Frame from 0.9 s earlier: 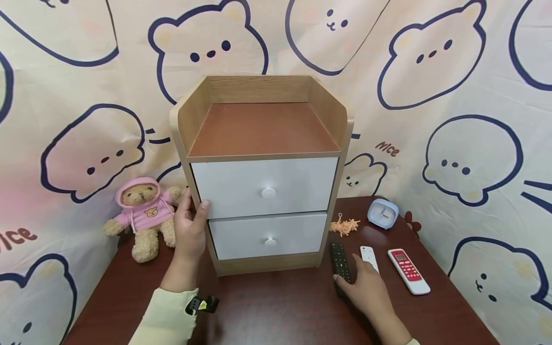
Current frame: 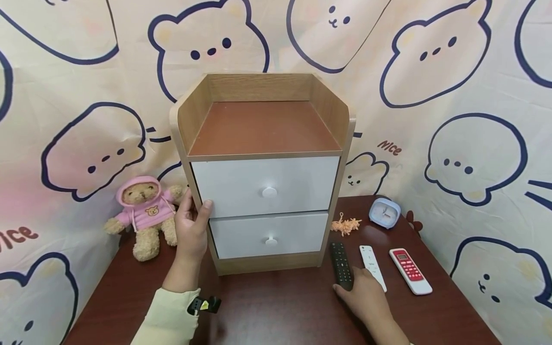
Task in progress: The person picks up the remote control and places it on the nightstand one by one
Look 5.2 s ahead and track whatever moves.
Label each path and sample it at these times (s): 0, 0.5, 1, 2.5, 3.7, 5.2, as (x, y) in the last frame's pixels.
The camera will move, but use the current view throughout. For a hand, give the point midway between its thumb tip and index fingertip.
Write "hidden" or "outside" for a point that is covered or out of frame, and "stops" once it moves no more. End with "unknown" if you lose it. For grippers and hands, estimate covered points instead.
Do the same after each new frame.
black remote control: (342, 265) (340, 264) (345, 261) (312, 138) (227, 117) (224, 124)
right hand: (338, 278) (340, 285) (345, 277) (314, 164) (224, 127) (268, 216)

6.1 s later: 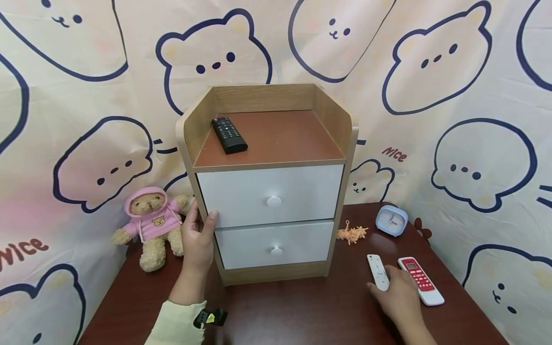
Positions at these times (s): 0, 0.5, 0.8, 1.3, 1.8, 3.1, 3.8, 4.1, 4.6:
slim white remote control: (379, 273) (378, 273) (378, 274) (378, 271) (376, 239) (278, 125) (261, 128) stops
right hand: (372, 277) (378, 284) (378, 284) (375, 282) (373, 252) (278, 136) (262, 141) stops

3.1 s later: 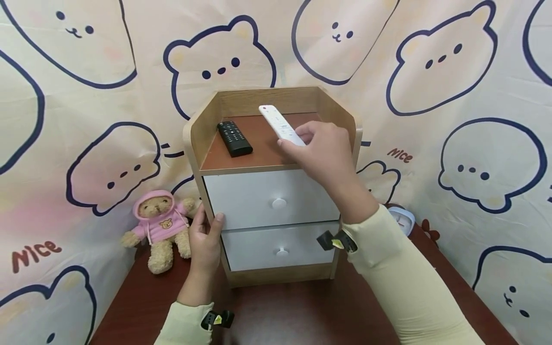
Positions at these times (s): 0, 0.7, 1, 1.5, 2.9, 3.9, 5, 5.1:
slim white remote control: (282, 127) (265, 131) (265, 134) (265, 133) (268, 138) stops
red and white remote control: (430, 281) (430, 281) (430, 281) (430, 281) (430, 281) (429, 280) (395, 234) (391, 225)
right hand: (282, 139) (267, 144) (267, 142) (266, 143) (370, 262) (425, 282) (391, 235) (386, 226)

